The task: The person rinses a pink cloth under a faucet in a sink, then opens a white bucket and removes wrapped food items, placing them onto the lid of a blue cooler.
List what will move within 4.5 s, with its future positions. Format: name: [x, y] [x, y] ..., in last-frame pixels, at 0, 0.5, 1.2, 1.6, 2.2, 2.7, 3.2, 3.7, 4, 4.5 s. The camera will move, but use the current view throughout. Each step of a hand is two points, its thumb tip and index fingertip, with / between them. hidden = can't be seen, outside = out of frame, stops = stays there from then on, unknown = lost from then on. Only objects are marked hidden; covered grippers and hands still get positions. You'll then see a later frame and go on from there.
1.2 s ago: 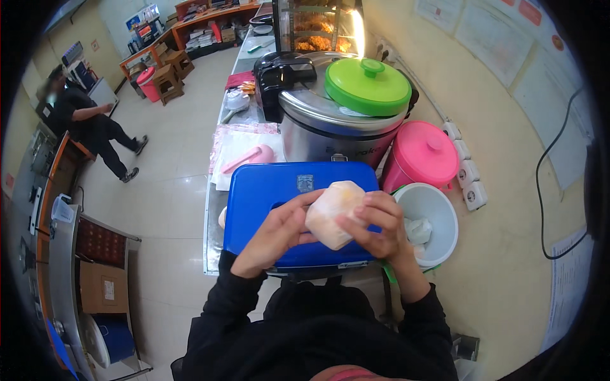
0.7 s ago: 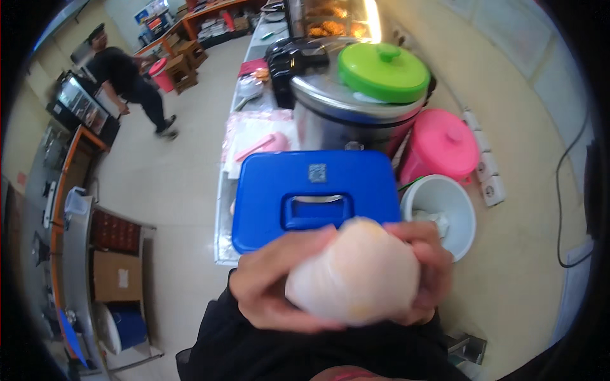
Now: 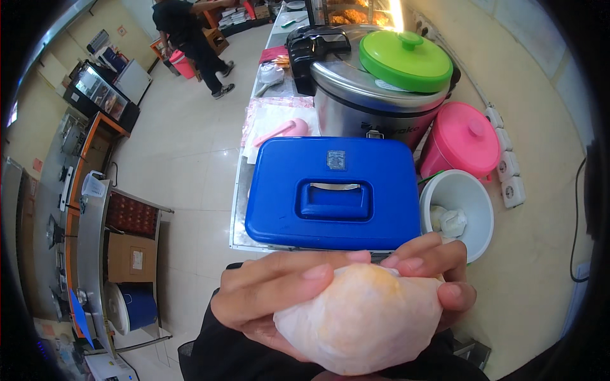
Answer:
orange-tinted paper-wrapped rice ball: [359, 317] [274, 183] [321, 192] stops
white paper-wrapped rice ball: [453, 223] [453, 223] [439, 215] [439, 215] [474, 227] [494, 292] [396, 166] [391, 165] stops
orange-tinted paper-wrapped rice ball: [449, 241] [449, 241] [449, 241] [449, 241] [449, 241] [449, 241] [438, 246] [447, 242] [477, 212] [496, 285]
left hand: [296, 314]/[295, 218] [255, 200]/[252, 169] [308, 194]/[299, 172] [323, 200]/[309, 174] [459, 260]/[480, 206] [456, 310]/[478, 280] [403, 182]/[385, 145] [406, 182]/[392, 147] [448, 223]/[447, 193] [473, 336]/[490, 248]
right hand: [369, 336]/[426, 299] [482, 212]/[478, 203] [450, 248]/[437, 229] [448, 233]/[433, 218] [482, 237]/[475, 199] [469, 287]/[477, 231] [442, 256]/[440, 229] [450, 255]/[454, 227] [472, 242]/[477, 196] [478, 331]/[523, 323]

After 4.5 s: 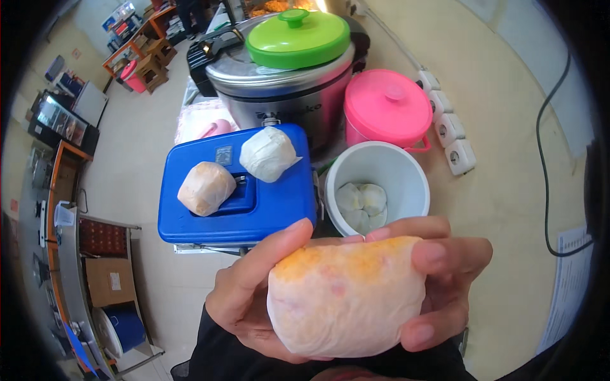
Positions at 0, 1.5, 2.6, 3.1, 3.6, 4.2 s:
orange-tinted paper-wrapped rice ball: [347, 297] [173, 168] [182, 165] stops
orange-tinted paper-wrapped rice ball: hidden [187, 196] [68, 243] [87, 228] [123, 207] [119, 210]
left hand: [325, 358]/[275, 248] [189, 205]/[178, 183] [73, 248]/[54, 227] [81, 249]/[89, 199] [110, 206]/[133, 185] [111, 224]/[126, 183]
right hand: [317, 356]/[364, 378] [174, 184]/[167, 144] [75, 259]/[66, 248] [98, 238]/[89, 223] [135, 214]/[129, 201] [123, 228]/[127, 214]

